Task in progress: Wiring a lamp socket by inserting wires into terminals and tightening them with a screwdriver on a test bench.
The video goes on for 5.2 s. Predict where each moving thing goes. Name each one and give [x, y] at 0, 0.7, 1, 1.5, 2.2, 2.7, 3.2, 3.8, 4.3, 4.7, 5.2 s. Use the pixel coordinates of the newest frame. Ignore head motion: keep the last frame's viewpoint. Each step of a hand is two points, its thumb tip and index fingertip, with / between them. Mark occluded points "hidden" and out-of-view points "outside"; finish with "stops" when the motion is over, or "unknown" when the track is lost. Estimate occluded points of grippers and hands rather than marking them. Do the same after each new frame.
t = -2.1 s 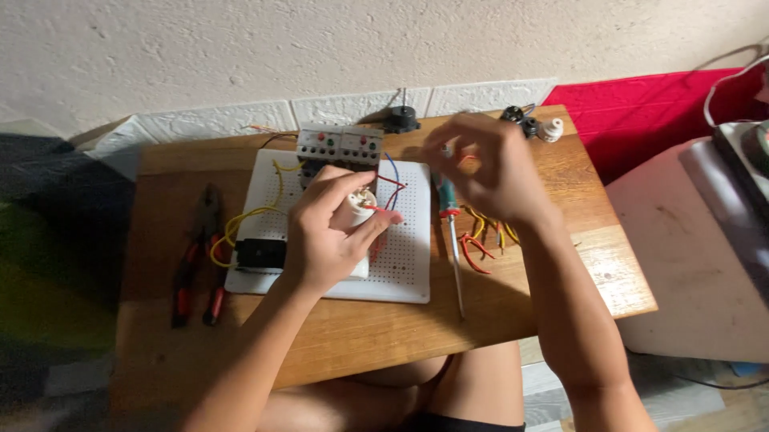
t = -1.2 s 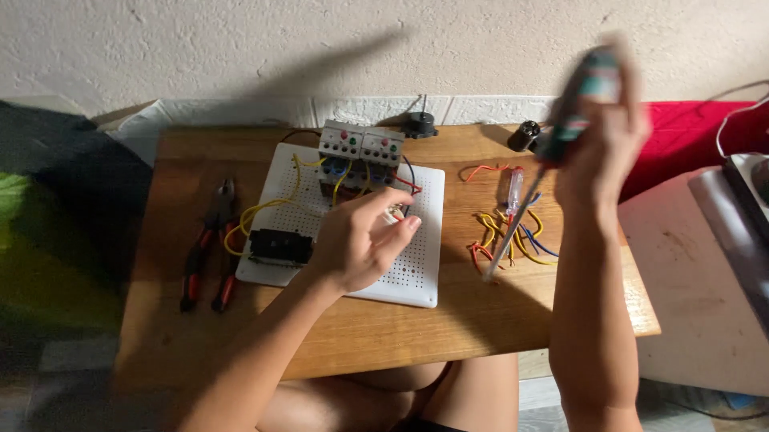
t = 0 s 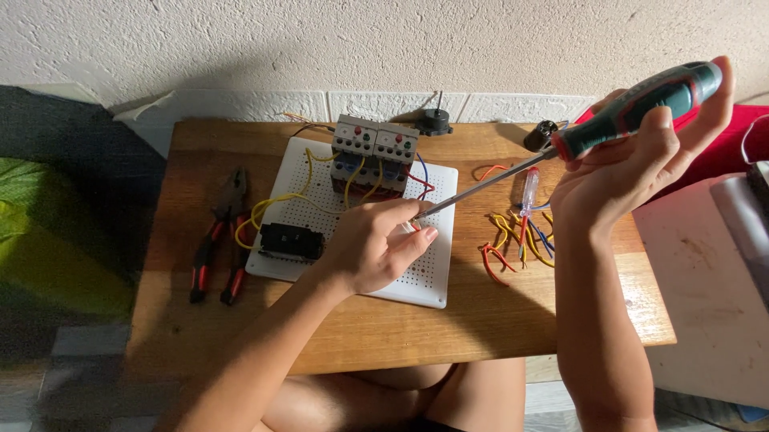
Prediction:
green-handled screwdriver: [567, 145] [552, 135] [554, 138] [550, 144] [551, 141] [545, 137] [546, 138] [551, 140] [550, 137] [550, 141] [478, 207]
white lamp socket body: [406, 229] [402, 231] [402, 231] [402, 230] [403, 231] [402, 232] [402, 232] [402, 232] [403, 231] [403, 233] [391, 212]
left hand: [430, 232]/[425, 229] [428, 233]/[414, 234] [427, 233]/[427, 222] [426, 233]/[425, 219] [426, 236]/[424, 223] [426, 236]/[424, 220] [426, 236]/[421, 222] [425, 236]/[422, 219] [425, 235]/[420, 221] [426, 236]/[424, 217] [418, 216]/[412, 179]
right hand: [660, 112]/[717, 63] [655, 88]/[690, 33] [712, 91]/[688, 40] [673, 81]/[661, 50] [671, 97]/[646, 44] [655, 91]/[640, 49] [659, 96]/[640, 43] [648, 84]/[662, 41] [650, 84]/[660, 41] [670, 87]/[641, 59] [432, 212]/[438, 191]

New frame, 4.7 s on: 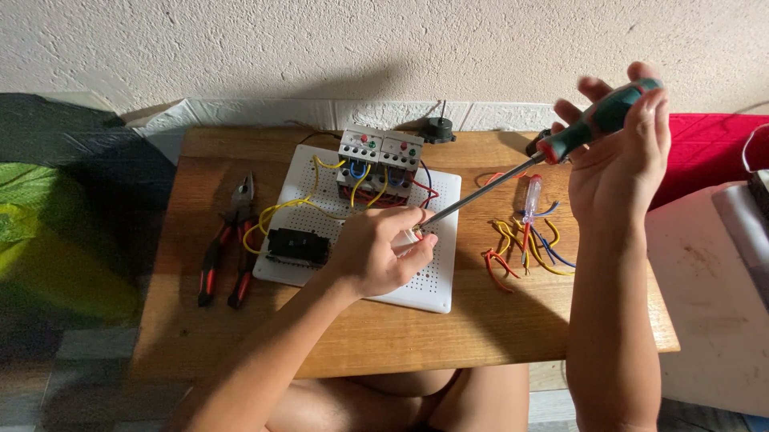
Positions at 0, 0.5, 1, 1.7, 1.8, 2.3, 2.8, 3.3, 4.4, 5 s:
green-handled screwdriver: [552, 149] [482, 212] [453, 219] [612, 197] [608, 188] [470, 211] [471, 218] stops
white lamp socket body: [408, 238] [397, 218] [387, 211] [394, 215] [396, 217] [401, 228] [405, 234] [399, 230] [398, 224] [405, 234]
white lamp socket cap: [585, 157] [585, 157] [585, 157] [585, 157] [585, 157] [585, 157] [585, 157] [587, 169] [455, 182] [455, 212]
red socket wire: hidden [419, 211] [410, 232] [431, 244] [431, 244] [431, 244] [431, 244] [427, 229] [423, 218] [427, 233]
left hand: [430, 241]/[429, 222] [423, 221]/[418, 185] [388, 205]/[395, 172] [418, 224]/[410, 211] [414, 230]/[413, 213] [417, 251]/[430, 228] [430, 254]/[435, 230] [435, 240]/[432, 227] [438, 238]/[432, 226] [441, 243]/[433, 235]
right hand: [667, 97]/[640, 71] [438, 217]/[443, 196] [424, 217]/[420, 202] [646, 125]/[658, 92] [657, 109]/[640, 78] [463, 152]/[483, 139] [479, 161]/[497, 143] [582, 169]/[589, 153] [462, 177]/[467, 181] [462, 203]/[463, 207]

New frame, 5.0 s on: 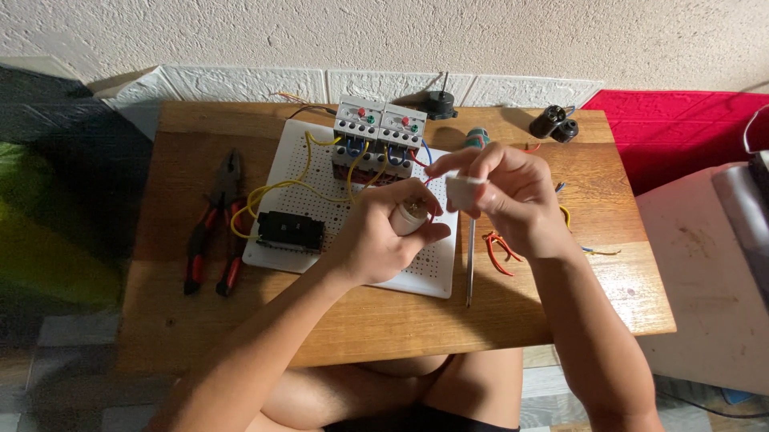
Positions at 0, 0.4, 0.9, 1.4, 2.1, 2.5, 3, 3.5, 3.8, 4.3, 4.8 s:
white lamp socket body: [408, 217] [413, 221] [412, 220] [410, 216] [398, 204] [393, 196] [393, 198] [392, 196] [403, 202] [402, 202] [390, 199]
white lamp socket cap: [464, 193] [458, 177] [433, 189] [435, 195] [440, 186] [440, 186] [441, 185] [430, 182] [434, 187] [438, 189] hidden
red socket wire: [433, 216] [434, 215] hidden hidden hidden [433, 188] [441, 180] [436, 171] [439, 170] [437, 170] [439, 180]
left hand: [446, 226]/[438, 218] [445, 229]/[440, 230] [448, 231]/[436, 228] [445, 231]/[436, 226] [441, 217]/[427, 204] [438, 207]/[426, 188] [426, 201]/[427, 179] [423, 199]/[421, 172] [437, 199]/[434, 174] [435, 203]/[432, 182] [436, 203]/[437, 182]
right hand: [474, 184]/[473, 189] [468, 173]/[463, 174] [436, 198]/[433, 182] [434, 215]/[435, 197] [432, 206]/[449, 152] [427, 215]/[448, 148] [425, 210]/[445, 146] [436, 190]/[447, 147] [438, 179]/[448, 140] [437, 182]/[439, 152] [438, 187]/[457, 161]

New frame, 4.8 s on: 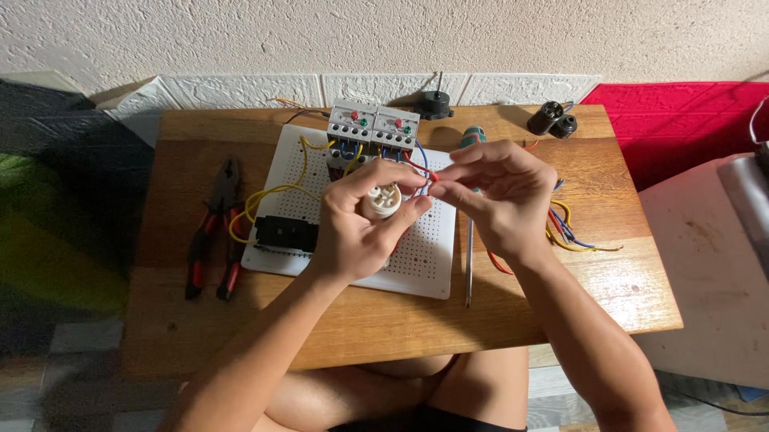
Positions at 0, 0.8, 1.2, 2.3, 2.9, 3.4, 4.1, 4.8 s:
white lamp socket body: [381, 200] [376, 201] [374, 197] [396, 226] [374, 199] [382, 201] [394, 184] [404, 189]
red socket wire: [430, 180] [423, 184] [420, 191] [433, 209] [417, 180] [427, 184] [431, 206] [433, 203]
left hand: [427, 203]/[427, 182] [417, 199]/[419, 195] [423, 202]/[423, 197] [423, 205]/[431, 216] [412, 191]/[412, 186] [426, 194]/[418, 158] [407, 200]/[388, 118] [414, 202]/[416, 167]
right hand: [430, 187]/[448, 161] [432, 177]/[436, 164] [429, 182]/[422, 185] [436, 209]/[443, 210] [420, 188]/[411, 181] [430, 175]/[427, 168] [434, 178]/[428, 173] [440, 173]/[432, 176]

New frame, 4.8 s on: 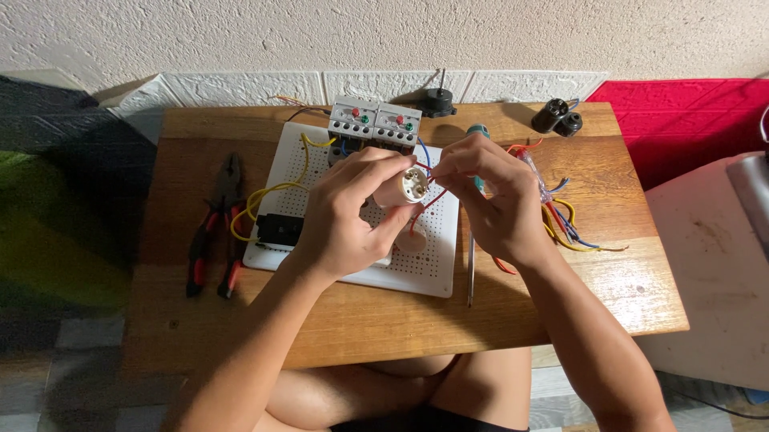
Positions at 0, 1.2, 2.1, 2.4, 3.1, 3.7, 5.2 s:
white lamp socket body: [404, 187] [408, 184] [409, 185] [413, 186] [412, 188] [407, 195] [408, 212]
red socket wire: [433, 202] [438, 206] [437, 204] [434, 205] [435, 200] [427, 208] [400, 237]
left hand: [414, 200]/[415, 165] [419, 201]/[418, 162] [416, 198]/[415, 155] [414, 195]/[419, 158] [421, 201]/[416, 155] [422, 208]/[430, 154] [429, 219]/[424, 207]
right hand: [441, 171]/[432, 175] [442, 174]/[435, 177] [442, 179]/[435, 179] [441, 178]/[435, 178] [437, 181]/[443, 170] [431, 202]/[432, 193] [464, 168]/[492, 137]

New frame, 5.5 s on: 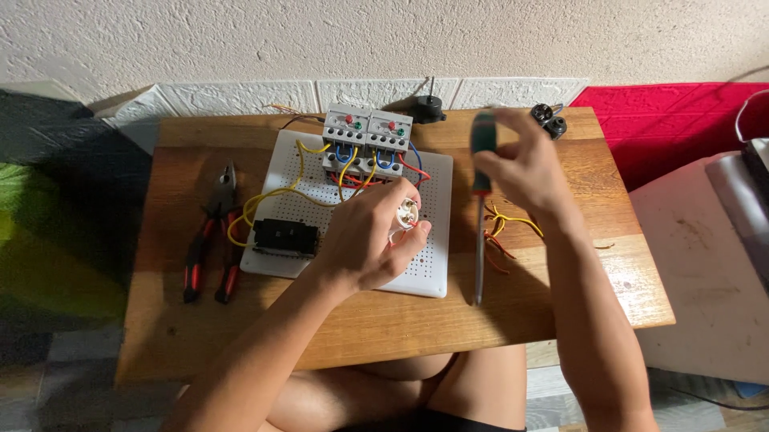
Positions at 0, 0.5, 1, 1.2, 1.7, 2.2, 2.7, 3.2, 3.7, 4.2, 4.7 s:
green-handled screwdriver: [482, 188] [611, 135] [580, 149] [579, 145] [577, 148] [578, 149] [509, 157] [502, 152] [503, 154] [525, 159] [560, 151]
red socket wire: [394, 240] hidden hidden hidden hidden hidden hidden hidden hidden hidden [420, 225]
right hand: [475, 162]/[491, 111] [669, 117]/[730, 63] [644, 133]/[738, 93] [642, 129]/[736, 93] [643, 123]/[733, 88] [639, 123]/[729, 83] [456, 152]/[468, 132] [507, 129]/[520, 114] [511, 133]/[544, 117] [540, 125]/[571, 96] [607, 117]/[650, 36]

